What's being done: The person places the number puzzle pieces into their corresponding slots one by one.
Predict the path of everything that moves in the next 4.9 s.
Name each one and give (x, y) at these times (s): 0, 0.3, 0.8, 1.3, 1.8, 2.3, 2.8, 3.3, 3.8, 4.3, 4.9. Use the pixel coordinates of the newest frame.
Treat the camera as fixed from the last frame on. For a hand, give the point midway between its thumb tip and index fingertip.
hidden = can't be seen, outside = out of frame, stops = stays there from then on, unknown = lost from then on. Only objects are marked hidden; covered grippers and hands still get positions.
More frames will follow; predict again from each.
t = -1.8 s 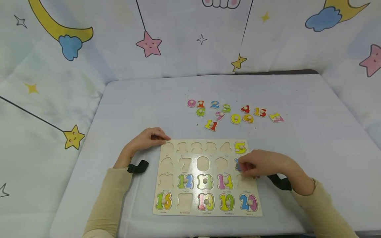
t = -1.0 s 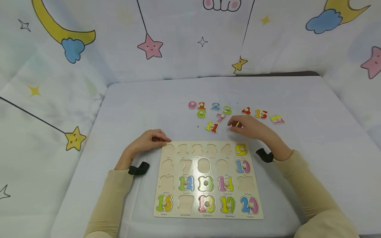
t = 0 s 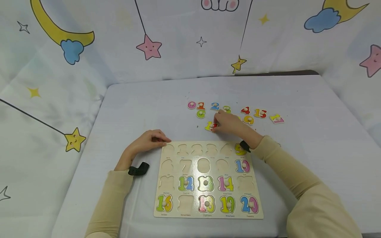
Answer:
yellow and red number 11 piece: (211, 126) (210, 126) (211, 130) (194, 144) (170, 173) (166, 184) stops
right hand: (215, 129) (214, 127) (215, 126) (199, 140) (173, 169) (168, 178) (169, 180) (171, 184) (176, 173) (214, 132) (274, 112)

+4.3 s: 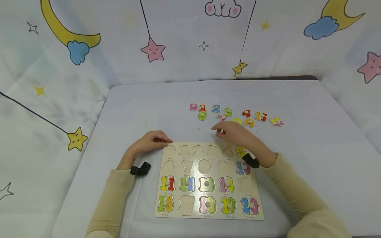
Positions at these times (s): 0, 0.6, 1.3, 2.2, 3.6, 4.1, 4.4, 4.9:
yellow and pink number 17 piece: (277, 122) (275, 122) (274, 121) (271, 121) (186, 190) (186, 203) stops
right hand: (215, 133) (274, 115) (276, 125) (277, 118) (188, 184) (187, 197) (189, 199) (190, 203)

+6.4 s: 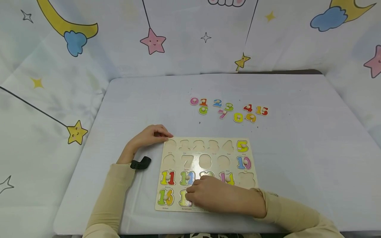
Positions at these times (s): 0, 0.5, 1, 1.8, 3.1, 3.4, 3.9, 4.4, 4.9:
orange and red number 15 piece: (263, 110) (263, 110) (263, 110) hidden (261, 115) (261, 116) (262, 117) (257, 122) (244, 154)
right hand: (192, 202) (193, 200) (214, 148) (254, 114) (264, 117) (265, 117) (266, 117) (264, 122) (251, 151)

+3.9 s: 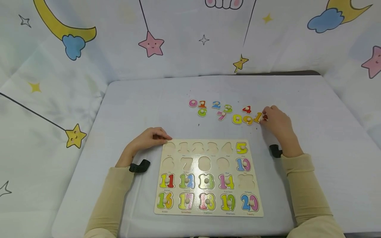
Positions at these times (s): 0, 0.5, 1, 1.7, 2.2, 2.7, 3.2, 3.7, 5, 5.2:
orange and red number 15 piece: (261, 118) (256, 123) (243, 156) (247, 179) (247, 182) stops
right hand: (265, 119) (263, 123) (250, 153) (250, 175) (250, 177) (249, 177) (248, 177) (247, 171) (250, 119) (250, 121)

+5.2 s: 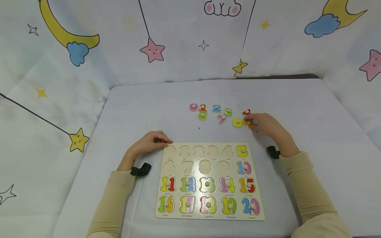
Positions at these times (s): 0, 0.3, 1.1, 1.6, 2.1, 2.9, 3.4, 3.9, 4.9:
orange number 9 piece: (248, 124) (247, 123) (255, 124) (255, 126) (245, 132) (224, 163) (224, 166) stops
right hand: (250, 124) (249, 124) (258, 125) (260, 126) (250, 130) (223, 161) stops

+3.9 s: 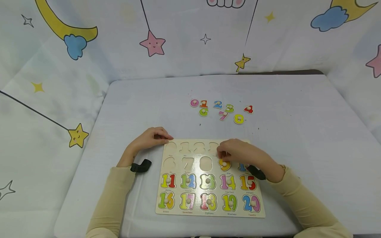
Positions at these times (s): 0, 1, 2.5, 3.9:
yellow number 8 piece: (239, 119) (239, 119) (239, 120) (213, 149)
right hand: (222, 162) (223, 160) (242, 120) (216, 145)

